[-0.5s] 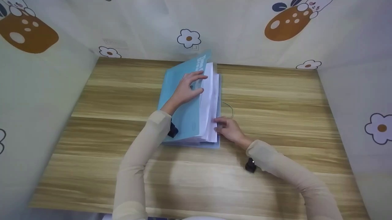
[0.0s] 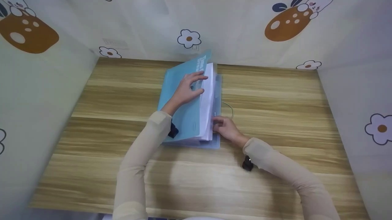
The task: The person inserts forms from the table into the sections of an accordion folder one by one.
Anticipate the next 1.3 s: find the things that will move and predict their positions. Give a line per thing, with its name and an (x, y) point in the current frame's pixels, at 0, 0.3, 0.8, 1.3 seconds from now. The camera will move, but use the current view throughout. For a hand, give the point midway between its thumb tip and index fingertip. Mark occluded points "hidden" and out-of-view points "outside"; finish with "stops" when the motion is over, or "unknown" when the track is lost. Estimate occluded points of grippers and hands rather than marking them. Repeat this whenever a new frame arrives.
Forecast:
right hand: (210, 126) (207, 126) (210, 123) (218, 117)

